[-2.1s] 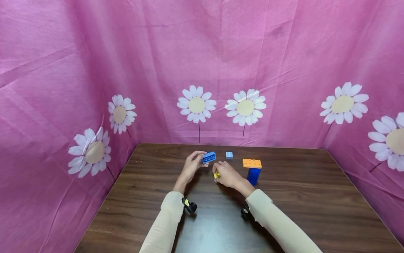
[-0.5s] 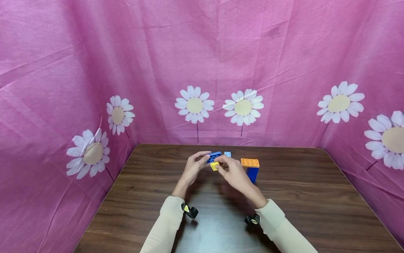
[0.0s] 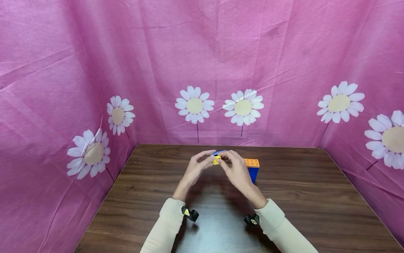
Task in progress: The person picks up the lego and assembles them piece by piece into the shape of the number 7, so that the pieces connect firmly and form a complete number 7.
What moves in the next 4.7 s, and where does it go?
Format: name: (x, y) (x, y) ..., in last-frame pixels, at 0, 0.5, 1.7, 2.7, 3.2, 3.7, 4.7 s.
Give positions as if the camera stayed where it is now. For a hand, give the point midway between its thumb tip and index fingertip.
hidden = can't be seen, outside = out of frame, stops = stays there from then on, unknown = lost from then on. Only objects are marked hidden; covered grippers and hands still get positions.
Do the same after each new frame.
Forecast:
long sky-blue lego brick: (218, 153) (221, 156) (224, 156) (226, 159) (225, 159) (226, 159) (233, 156)
left hand: (218, 155) (221, 158) (223, 157) (226, 160) (224, 160) (226, 157) (241, 157)
right hand: (221, 159) (225, 157) (227, 157) (228, 161) (226, 160) (226, 162) (255, 160)

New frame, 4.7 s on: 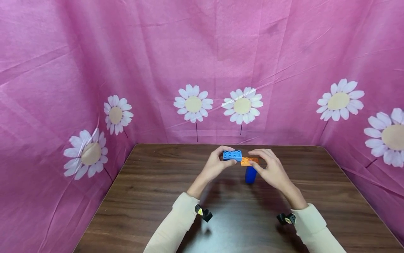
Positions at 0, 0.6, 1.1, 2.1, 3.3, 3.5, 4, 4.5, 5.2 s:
long sky-blue lego brick: (232, 155) (240, 157) (241, 157) (242, 160) (242, 160) (242, 160) (240, 158) (230, 161) (215, 162)
dark blue lego column with orange top plate: (251, 171) (251, 172) (251, 172) (251, 172) (251, 172) (251, 172) (250, 172) (241, 173) (227, 174)
left hand: (240, 157) (248, 159) (252, 157) (254, 158) (255, 158) (254, 158) (251, 156) (242, 163) (226, 164)
right hand: (255, 159) (256, 164) (256, 163) (257, 164) (257, 163) (257, 163) (256, 163) (246, 166) (242, 158)

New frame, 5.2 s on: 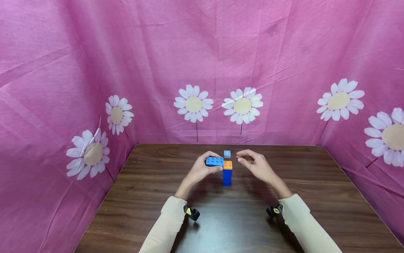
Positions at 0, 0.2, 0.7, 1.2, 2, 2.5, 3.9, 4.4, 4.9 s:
right hand: (242, 158) (239, 154) (235, 149) (231, 156) (233, 158) (233, 157) (231, 155) (230, 157) (229, 160)

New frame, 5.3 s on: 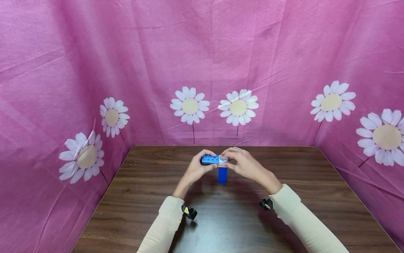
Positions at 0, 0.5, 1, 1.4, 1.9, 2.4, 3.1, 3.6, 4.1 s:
left hand: (220, 162) (221, 162) (221, 162) (221, 161) (221, 161) (221, 162) (218, 162) (213, 157) (216, 155)
right hand: (226, 164) (226, 165) (226, 165) (226, 165) (226, 165) (226, 165) (228, 168) (230, 168) (234, 165)

